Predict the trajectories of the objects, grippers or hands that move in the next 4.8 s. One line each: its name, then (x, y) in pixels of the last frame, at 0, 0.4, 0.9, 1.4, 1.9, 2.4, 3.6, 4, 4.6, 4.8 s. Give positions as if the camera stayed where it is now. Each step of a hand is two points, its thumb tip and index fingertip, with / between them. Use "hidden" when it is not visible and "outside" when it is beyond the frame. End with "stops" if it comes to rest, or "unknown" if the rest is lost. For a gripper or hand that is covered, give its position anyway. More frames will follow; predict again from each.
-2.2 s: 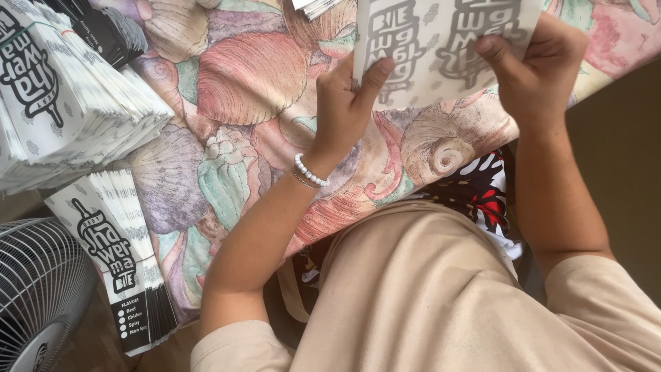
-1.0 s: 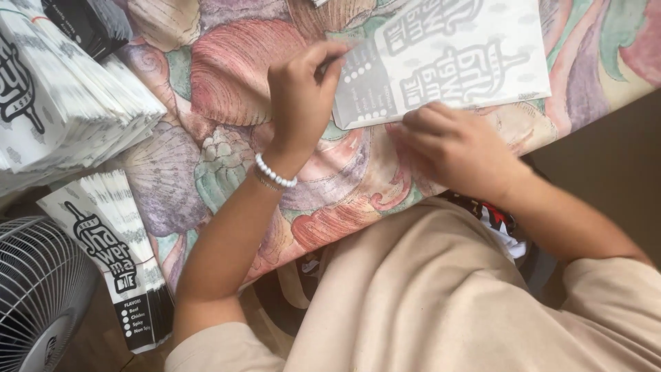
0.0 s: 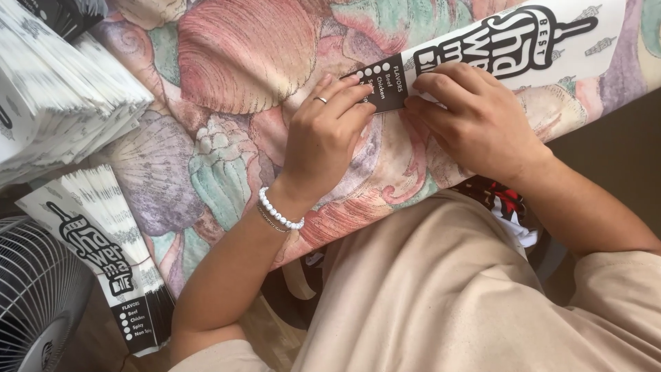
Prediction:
printed shawarma paper wrapper: (475, 52) (466, 57) (465, 56) (468, 53) (469, 57) (467, 59) (456, 62) (467, 60) (476, 59) (473, 59)
left hand: (368, 110)/(373, 105) (366, 109)/(373, 107) (365, 108)/(372, 107) (362, 106)/(370, 108) (362, 107)/(365, 110) (355, 108)/(369, 107) (357, 114)/(377, 102) (366, 124)/(415, 99) (368, 104)/(400, 103) (360, 106)/(395, 101)
right hand: (414, 106)/(413, 101) (416, 105)/(412, 99) (410, 108)/(410, 101) (455, 96)/(446, 92) (482, 89)/(475, 86) (508, 84)/(494, 81) unknown

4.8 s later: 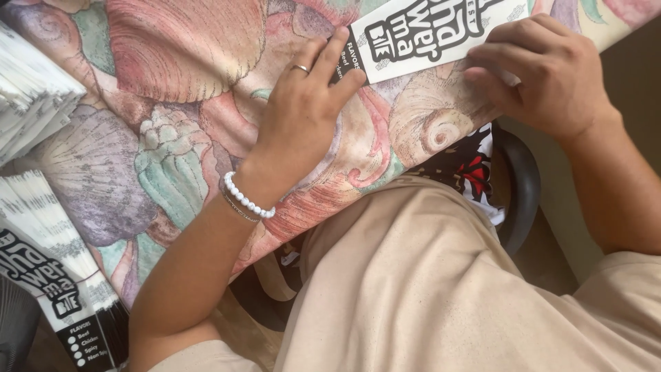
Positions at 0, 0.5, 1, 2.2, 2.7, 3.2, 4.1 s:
printed shawarma paper wrapper: (426, 33) (412, 36) (424, 29) (428, 29) outside outside hidden
left hand: (317, 88)/(352, 81) (319, 96)/(360, 70) (322, 99)/(373, 74) (362, 38)/(350, 34) outside outside outside
right hand: (464, 69)/(471, 50) (397, 16)/(396, 4) (430, 79)/(429, 58) (437, 60)/(447, 18) outside outside unknown

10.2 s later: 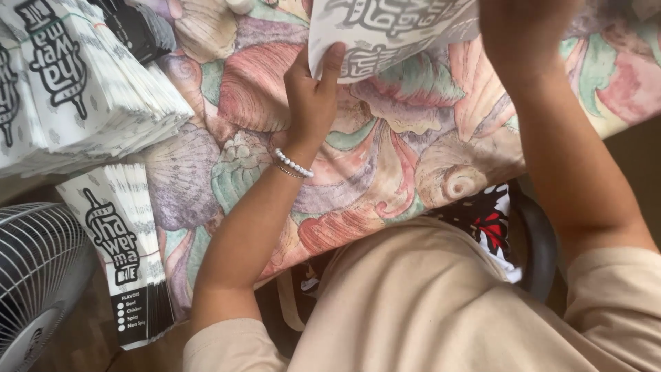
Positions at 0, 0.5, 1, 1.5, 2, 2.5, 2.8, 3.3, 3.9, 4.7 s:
printed shawarma paper wrapper: (393, 26) (406, 39) (415, 133) (411, 131) (409, 131) (410, 130) (415, 131) (424, 126) stops
left hand: (339, 53)/(343, 37) (350, 76)/(361, 69) (348, 81)/(348, 65) (334, 75)/(337, 76) (341, 75)/(335, 85) (315, 75)/(307, 87) (337, 91)/(354, 71) (335, 104)/(352, 75) (333, 99)/(369, 64) (340, 102)/(379, 73)

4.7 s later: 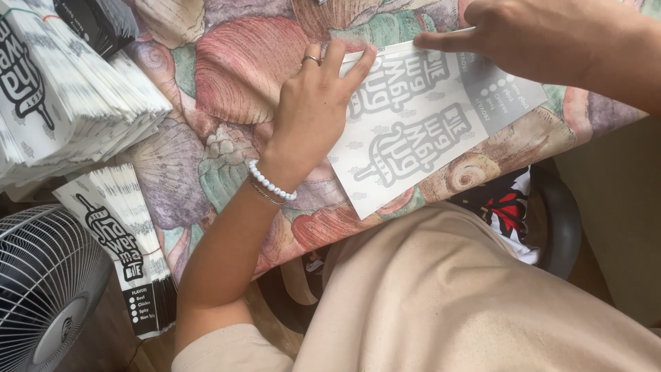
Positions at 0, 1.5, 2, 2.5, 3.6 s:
printed shawarma paper wrapper: (428, 112) (427, 105) (423, 106) (416, 108) (420, 100)
left hand: (326, 89)/(369, 50) (360, 78)/(388, 34) (337, 66)/(370, 46) (341, 76)/(360, 51) (421, 83)/(411, 35)
right hand: (492, 25)/(424, 37) (509, 18)/(470, 8) (523, 35)/(498, 30) (426, 59)/(427, 53) (512, 22)/(519, 33)

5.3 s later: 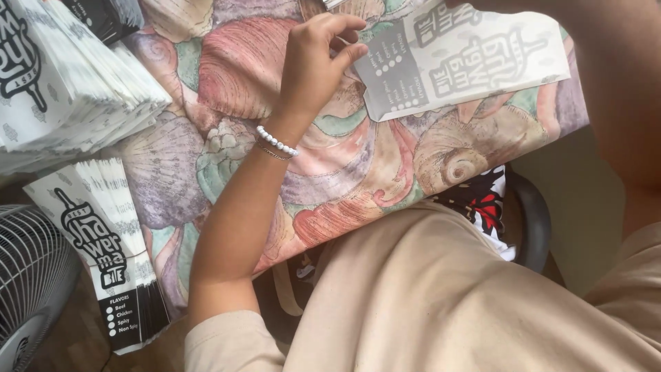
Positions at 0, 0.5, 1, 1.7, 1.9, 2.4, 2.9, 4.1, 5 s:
printed shawarma paper wrapper: (465, 54) (451, 72) (477, 60) (472, 66) (472, 64) (467, 68) stops
left hand: (368, 51)/(365, 25) (358, 50)/(362, 47) (382, 117)/(389, 107) (376, 111)/(381, 108) (372, 110)/(377, 108) (367, 114)/(373, 119) (371, 112)/(376, 119) (364, 119)/(385, 113) (370, 123)/(421, 103)

